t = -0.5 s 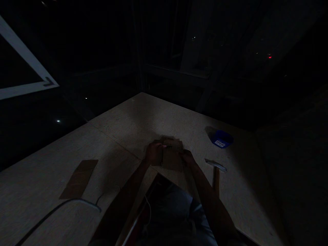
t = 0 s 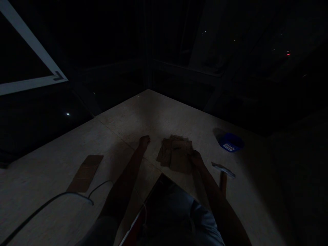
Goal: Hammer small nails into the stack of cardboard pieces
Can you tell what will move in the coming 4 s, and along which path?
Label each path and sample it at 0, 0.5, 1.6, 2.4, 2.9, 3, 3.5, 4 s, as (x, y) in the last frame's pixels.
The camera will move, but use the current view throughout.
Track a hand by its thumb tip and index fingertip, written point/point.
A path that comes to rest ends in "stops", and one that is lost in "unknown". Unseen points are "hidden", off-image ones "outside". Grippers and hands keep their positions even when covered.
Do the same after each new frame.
right hand: (186, 154)/(186, 152) (188, 155)/(188, 153) (180, 150)/(174, 149) (181, 149)/(176, 149) (181, 151)/(177, 151) (181, 150)/(177, 151) (165, 139)/(163, 140) (160, 134)/(159, 135)

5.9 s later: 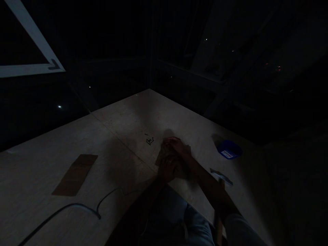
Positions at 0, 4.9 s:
stack of cardboard pieces: (174, 158) (163, 154)
left hand: (177, 168)/(179, 162) (167, 210)/(170, 207)
right hand: (170, 139)/(169, 139) (193, 226)/(188, 220)

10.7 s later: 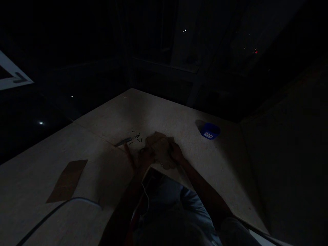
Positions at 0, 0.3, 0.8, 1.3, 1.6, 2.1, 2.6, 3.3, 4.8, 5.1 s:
stack of cardboard pieces: (160, 149) (170, 151) (193, 158) (199, 162) (201, 162) (201, 161) (197, 159) (200, 161) stops
rectangular cardboard piece: (162, 152) (172, 155) (194, 166) (196, 174) (198, 174) (198, 175) (206, 179) (215, 198) (198, 176) (198, 176)
right hand: (168, 146)/(166, 141) (178, 151)/(176, 145) (202, 165)/(204, 159) (206, 169)/(205, 165) (198, 168)/(197, 157) (197, 168)/(198, 154) (205, 167)/(208, 162) (216, 184)/(213, 176) (200, 163)/(198, 157) (199, 167)/(200, 160)

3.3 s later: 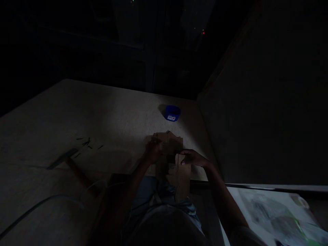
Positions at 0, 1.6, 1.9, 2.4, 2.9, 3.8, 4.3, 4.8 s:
rectangular cardboard piece: (182, 177) (167, 162) (167, 162) (166, 162) (168, 162) (166, 162) (166, 163) (168, 161)
left hand: (164, 152)/(164, 142) (164, 157)/(165, 151) (164, 156)/(164, 152) (168, 164)/(163, 151) (165, 160)/(162, 150) (153, 155)/(153, 148) (156, 154)/(156, 147) (162, 151)/(160, 145)
right hand: (181, 165)/(179, 158) (167, 149)/(165, 144) (167, 153)/(167, 146) (171, 153)/(171, 144) (172, 152)/(173, 145) (175, 152)/(175, 147) stops

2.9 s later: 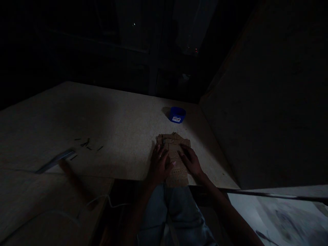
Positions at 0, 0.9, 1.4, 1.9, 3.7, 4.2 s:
left hand: (173, 162)/(170, 151) (159, 158)/(159, 150) (163, 156)/(163, 149) (169, 153)/(167, 146) (169, 156)/(166, 150) (169, 152)/(167, 146)
right hand: (181, 154)/(181, 146) (184, 153)/(183, 148) (183, 153)/(181, 146) (184, 152)/(182, 147) (181, 140)/(185, 143) (181, 132)/(183, 133)

